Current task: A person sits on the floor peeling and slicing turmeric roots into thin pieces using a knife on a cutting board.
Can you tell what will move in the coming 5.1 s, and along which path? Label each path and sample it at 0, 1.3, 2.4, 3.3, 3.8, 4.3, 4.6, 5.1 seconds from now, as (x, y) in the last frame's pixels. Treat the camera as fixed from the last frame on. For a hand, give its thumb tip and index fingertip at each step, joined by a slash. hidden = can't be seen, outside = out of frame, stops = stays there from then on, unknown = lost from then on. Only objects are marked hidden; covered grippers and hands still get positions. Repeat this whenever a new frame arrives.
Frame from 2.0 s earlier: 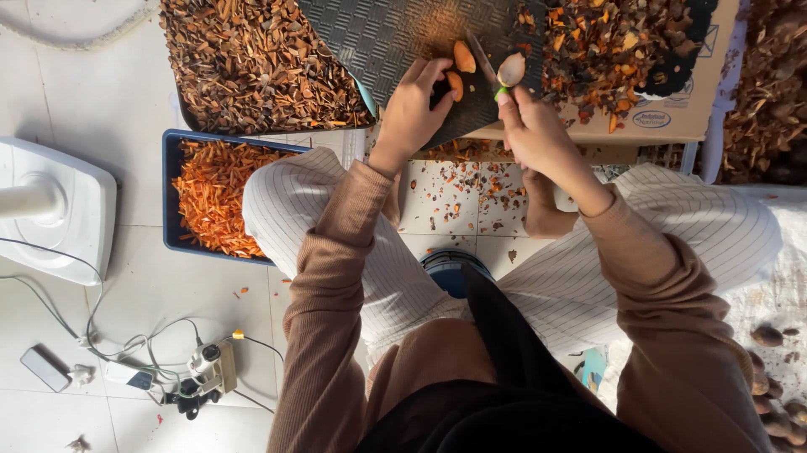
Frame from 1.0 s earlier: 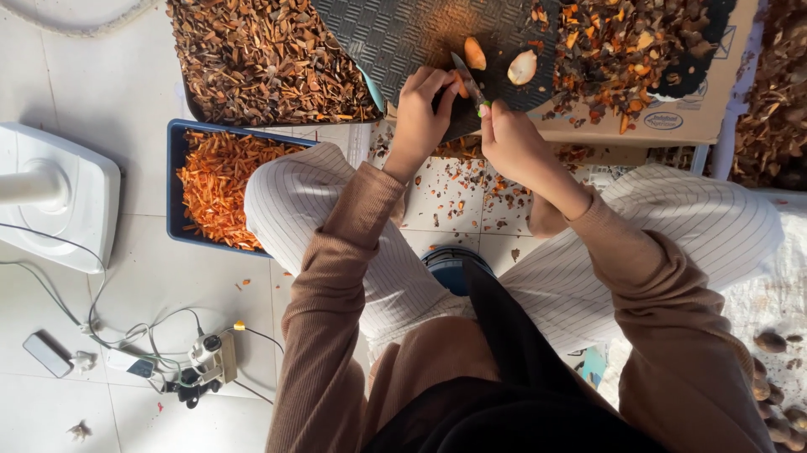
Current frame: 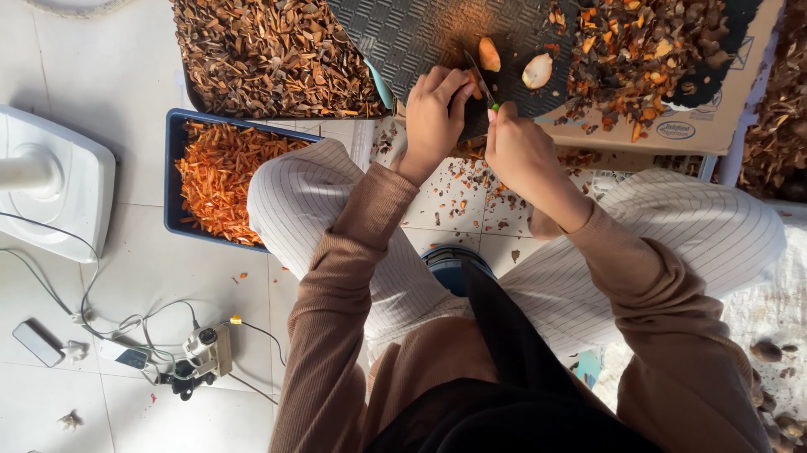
small knife with green handle: (483, 86) (478, 92) (489, 114) (490, 105) (479, 107) (473, 111) stops
peeled orange turmeric piece: (473, 84) (474, 83) (472, 81) (462, 95) (464, 93) (462, 94) stops
left hand: (469, 87)/(469, 80) (465, 90)/(468, 87) (468, 87)/(461, 84) (458, 95)/(446, 77) (461, 104)/(458, 93) (459, 106)/(455, 100) (455, 106)/(455, 101) (453, 104)/(455, 87)
right hand: (493, 118)/(502, 130) (486, 118)/(499, 129) (495, 141)/(506, 140) (499, 134)/(506, 143) (491, 135)/(498, 150) (484, 140)/(493, 151) (478, 137)/(489, 146) (485, 141)/(496, 149)

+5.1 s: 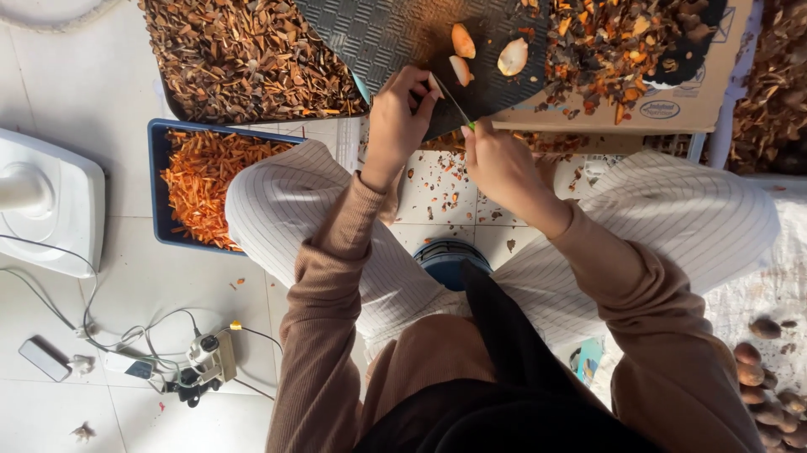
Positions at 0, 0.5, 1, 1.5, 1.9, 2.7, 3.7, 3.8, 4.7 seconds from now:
left hand: (432, 98)/(431, 81) (434, 95)/(431, 84) (434, 94)/(432, 88) (430, 90)/(429, 84) (431, 90)/(430, 87) (429, 98)/(428, 85) (424, 95)/(418, 72) (422, 93)/(415, 66) (421, 93)/(425, 86)
right hand: (468, 134)/(480, 140) (460, 135)/(472, 145) (453, 135)/(464, 141) (461, 136)/(473, 140) (458, 135)/(469, 149) (452, 138)/(464, 144) (462, 143)/(473, 151) (461, 142)/(473, 150) (448, 135)/(458, 147)

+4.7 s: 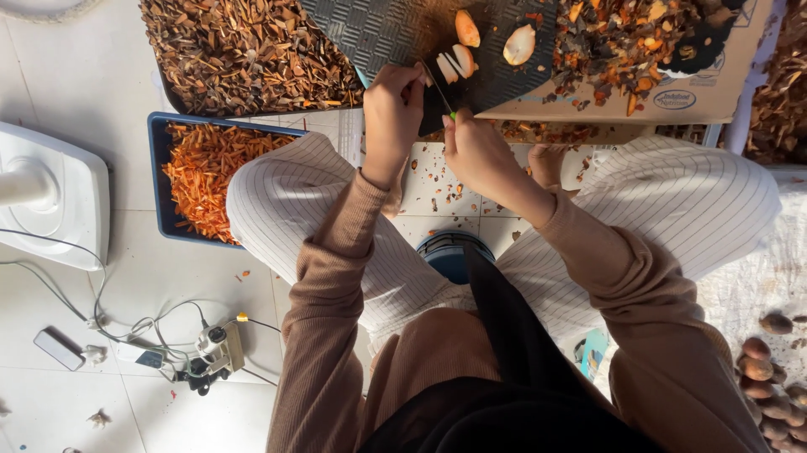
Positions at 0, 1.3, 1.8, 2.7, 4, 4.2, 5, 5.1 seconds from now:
small knife with green handle: (441, 96) (447, 96) (456, 104) (469, 88) (458, 100) (459, 99) (468, 99) (461, 105)
peeled orange turmeric piece: (422, 74) (417, 71) (434, 75) (441, 72) (442, 72) (442, 71) (440, 74) (431, 69)
left hand: (419, 82)/(423, 75) (411, 82)/(410, 68) (438, 87)/(439, 78) (444, 87)/(434, 65) (437, 86)/(435, 70) (438, 86)/(433, 72) (453, 74)/(444, 62) (461, 84)/(441, 74)
right hand: (448, 126)/(459, 138) (457, 118)/(472, 142) (469, 123)/(484, 130) (479, 112)/(496, 131) (465, 121)/(475, 134) (468, 121)/(481, 132) (477, 113)/(494, 119) (469, 117)/(489, 118)

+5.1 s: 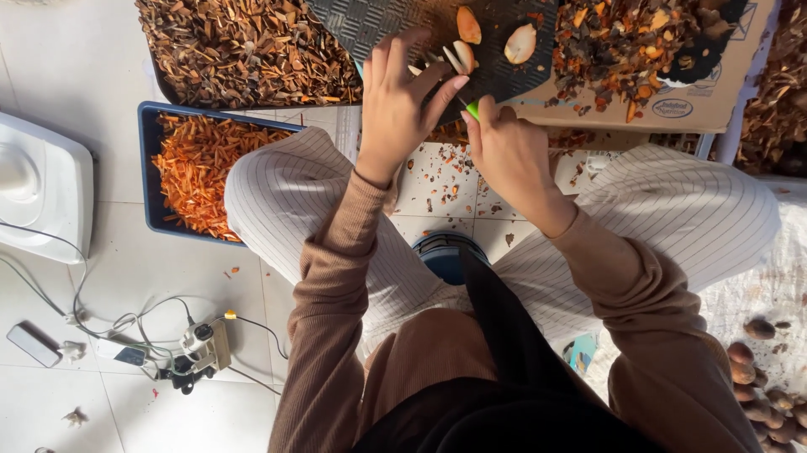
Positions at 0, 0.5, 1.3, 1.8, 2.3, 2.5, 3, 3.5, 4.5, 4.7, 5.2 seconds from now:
small knife with green handle: (464, 101) (485, 82) (473, 80) (469, 80) (463, 87) (469, 79) (489, 86) (471, 86) (466, 89) (467, 87) (471, 83)
left hand: (467, 79)/(446, 68) (449, 70)/(429, 34) (454, 75)/(438, 52) (451, 78)/(440, 54) (445, 76)/(440, 55) (448, 73)/(439, 53) (441, 81)/(436, 44) (462, 75)/(452, 63) (435, 83)/(429, 61) (432, 73)/(431, 59) (433, 64)/(431, 63)
right hand: (471, 114)/(492, 115) (488, 96)/(504, 119) (483, 100)/(502, 125) (482, 101)/(499, 128) (474, 108)/(490, 117) (477, 102)/(491, 124) (502, 110)/(522, 135) (482, 108)/(501, 107) (482, 111)/(496, 131) (484, 110)/(499, 130) (483, 104)/(501, 125)

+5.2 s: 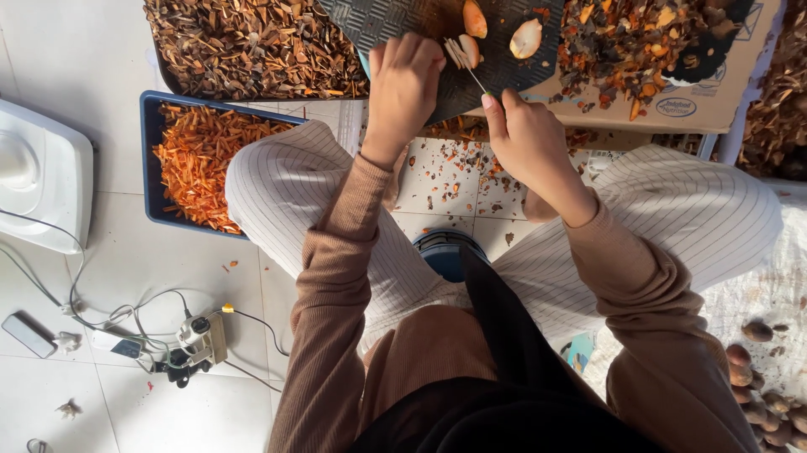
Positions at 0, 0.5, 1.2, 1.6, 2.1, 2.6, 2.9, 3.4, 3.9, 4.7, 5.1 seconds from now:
peeled orange turmeric piece: (428, 57) (419, 48) (443, 57) (445, 57) (443, 57) (440, 57) (439, 58) (441, 55) (439, 58) (449, 53) (449, 53)
left hand: (438, 59)/(437, 57) (410, 41)/(410, 28) (441, 68)/(436, 46) (444, 60)/(445, 41) (442, 65)/(445, 41) (428, 59)/(427, 53) (452, 59)/(445, 36) (436, 66)/(443, 48) (426, 75)/(442, 48) (445, 62)/(440, 55) (446, 63)/(443, 38)

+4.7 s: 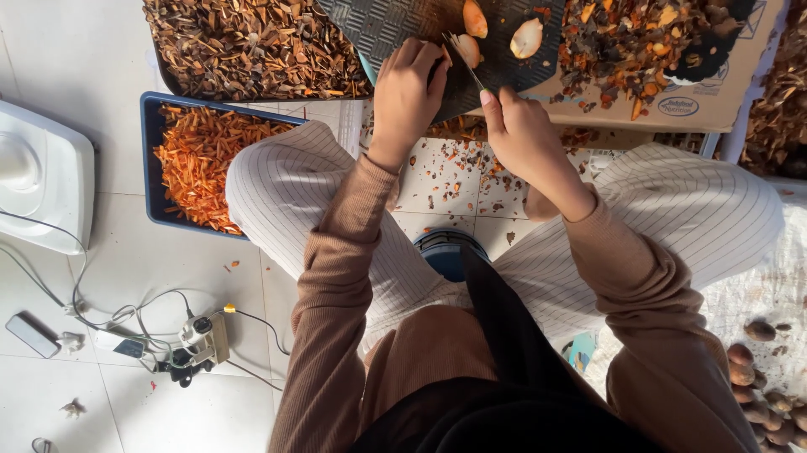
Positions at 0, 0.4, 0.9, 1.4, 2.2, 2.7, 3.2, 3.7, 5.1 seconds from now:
peeled orange turmeric piece: (446, 55) (446, 55) (448, 54) (444, 55) (449, 51) (424, 38) (450, 49) (449, 49) (446, 57)
left hand: (443, 64)/(438, 57) (444, 65)/(441, 40) (442, 64)/(439, 53) (442, 60)/(439, 63) (444, 63)/(441, 53) (428, 52)/(418, 22) (444, 61)/(443, 48) (442, 62)/(441, 55) (445, 71)/(440, 45)

